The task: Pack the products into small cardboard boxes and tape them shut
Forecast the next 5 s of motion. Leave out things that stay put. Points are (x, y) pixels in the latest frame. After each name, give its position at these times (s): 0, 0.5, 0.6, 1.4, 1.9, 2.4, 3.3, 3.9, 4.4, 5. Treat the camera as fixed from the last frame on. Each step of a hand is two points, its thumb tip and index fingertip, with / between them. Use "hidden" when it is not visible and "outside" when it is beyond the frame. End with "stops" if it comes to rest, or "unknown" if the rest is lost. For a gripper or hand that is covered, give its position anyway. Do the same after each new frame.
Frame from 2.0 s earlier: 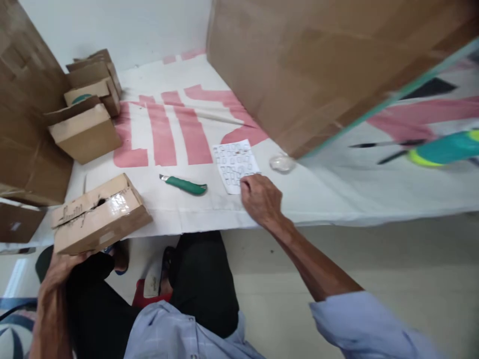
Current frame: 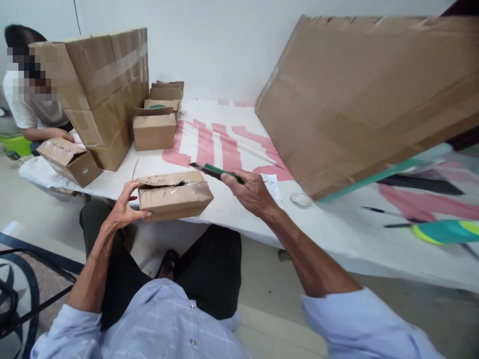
small cardboard box: (174, 195) (175, 207) (175, 208) (175, 206) (174, 206) (170, 207) (168, 204) (166, 204) (167, 208) (169, 209)
green utility knife: (217, 173) (195, 187) (193, 186) (202, 186) (213, 183) (231, 179) (227, 195) (224, 205) stops
left hand: (150, 214)/(144, 187) (152, 224)/(148, 192) (152, 225)/(148, 193) (150, 226)/(147, 195) (150, 227)/(146, 197) (146, 228)/(142, 195) (145, 223)/(138, 180) (148, 222)/(141, 178) (151, 220)/(145, 179) (161, 213)/(159, 187)
right hand: (222, 174)/(224, 185) (195, 188)/(203, 187) (191, 188)/(201, 184) (200, 188)/(212, 185) (217, 185)/(229, 183) (234, 180)/(244, 180) (189, 194)/(179, 190) (171, 202)/(167, 202) (171, 198)/(172, 206) (176, 196)/(176, 203)

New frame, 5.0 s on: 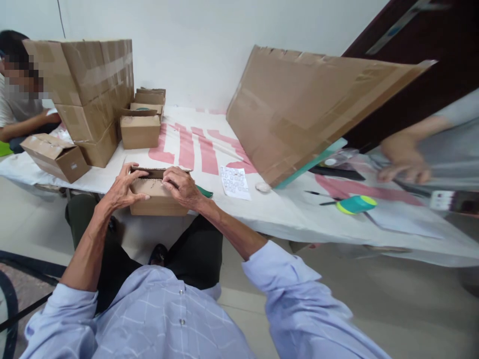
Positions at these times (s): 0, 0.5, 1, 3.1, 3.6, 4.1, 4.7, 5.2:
small cardboard box: (158, 194) (157, 193) (153, 186) hidden hidden (167, 168) stops
small clear tape roll: (263, 186) (263, 186) (263, 186) (270, 174) (269, 176) (290, 169) (286, 172) (278, 178)
left hand: (151, 198)/(148, 177) (151, 193)/(148, 178) (149, 183)/(143, 171) unknown
right hand: (164, 182)/(163, 189) (167, 183)/(167, 187) (160, 178)/(163, 182) (273, 173)/(268, 174) (265, 173)/(271, 175) (294, 164)/(290, 176) (287, 170)/(283, 182) (291, 170)/(276, 178)

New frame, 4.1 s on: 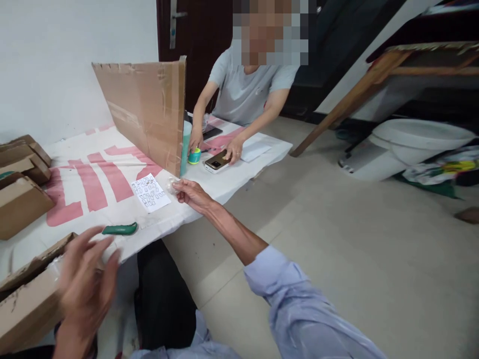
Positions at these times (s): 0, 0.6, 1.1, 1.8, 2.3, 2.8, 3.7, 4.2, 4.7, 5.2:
small cardboard box: (31, 297) (31, 297) (31, 297) (31, 297) (31, 297) (31, 297) (48, 315) (52, 315) (65, 296) (69, 289)
small clear tape roll: (173, 186) (165, 202) (164, 207) (162, 204) (174, 183) (178, 188) stops
left hand: (117, 250)/(118, 237) (176, 213)/(170, 193) (173, 210)/(174, 198) (166, 200)/(164, 207) (133, 282)/(136, 262) outside outside/(9, 301) outside/(10, 307) (64, 307)/(52, 285) (80, 291)/(75, 270)
right hand: (171, 185)/(178, 188) (165, 204)/(173, 206) (167, 202)/(168, 204) (165, 202)/(162, 202) (174, 187)/(172, 180) (174, 187)/(172, 185) (77, 282)/(70, 276) (69, 279)/(66, 287) (69, 269)/(73, 275) (71, 270)/(76, 275)

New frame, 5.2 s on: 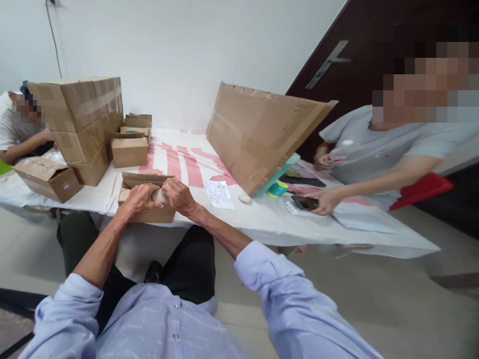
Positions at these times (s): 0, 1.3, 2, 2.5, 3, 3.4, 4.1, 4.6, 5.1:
small cardboard box: (148, 201) (138, 187) (139, 195) stops
small clear tape roll: (245, 198) (245, 198) (245, 198) (247, 195) (254, 197) (254, 198) (262, 195) (257, 196) (252, 200)
left hand: (161, 204)/(161, 192) (160, 188)/(159, 174) (249, 182)/(248, 182) (253, 192)/(252, 191) (271, 198)/(260, 193) (266, 194)/(262, 190) (265, 190)/(275, 187) (264, 200)/(259, 195) (261, 203)/(260, 189)
right hand: (163, 189)/(161, 195) (252, 193)/(253, 195) (275, 198)/(273, 203) (270, 190)/(271, 195) (267, 192)/(268, 197) (268, 192)/(269, 197) (274, 185)/(266, 193) (276, 185)/(263, 193) (265, 187)/(259, 197)

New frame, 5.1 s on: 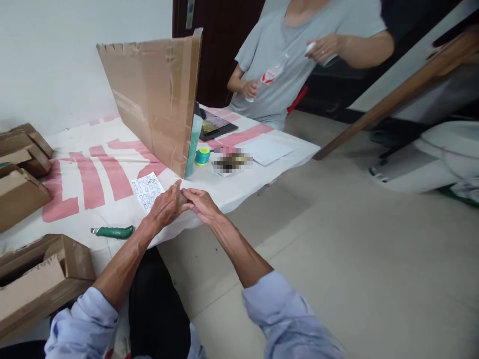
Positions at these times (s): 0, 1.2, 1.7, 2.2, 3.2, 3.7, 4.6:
small clear tape roll: (182, 198) (174, 190) (174, 190) (174, 190) (172, 192) (183, 183) hidden
left hand: (188, 204)/(181, 187) (143, 276)/(147, 261) (142, 268)/(146, 254) (147, 256)/(150, 243) (140, 262)/(143, 249) (134, 278)/(137, 264) outside
right hand: (181, 189)/(184, 197) (177, 182)/(178, 183) (178, 178)/(180, 181) (178, 178)/(179, 178) (169, 192)/(168, 186) (183, 168)/(179, 176) (168, 193)/(168, 186)

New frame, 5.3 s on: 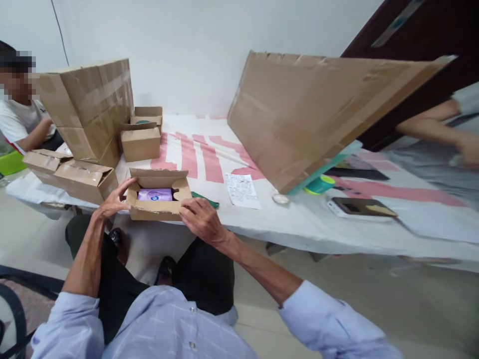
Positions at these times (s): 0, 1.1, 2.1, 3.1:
small cardboard box: (158, 197) (164, 198) (176, 195) (176, 195)
purple product packet: (155, 194) (160, 188) (163, 112) (160, 133)
left hand: (130, 205)/(136, 179) (147, 210)/(138, 176) (153, 127)/(137, 108) (151, 145)/(145, 126)
right hand: (183, 212)/(178, 215) (173, 186)/(167, 179) (187, 114)/(187, 101) (175, 129)/(167, 135)

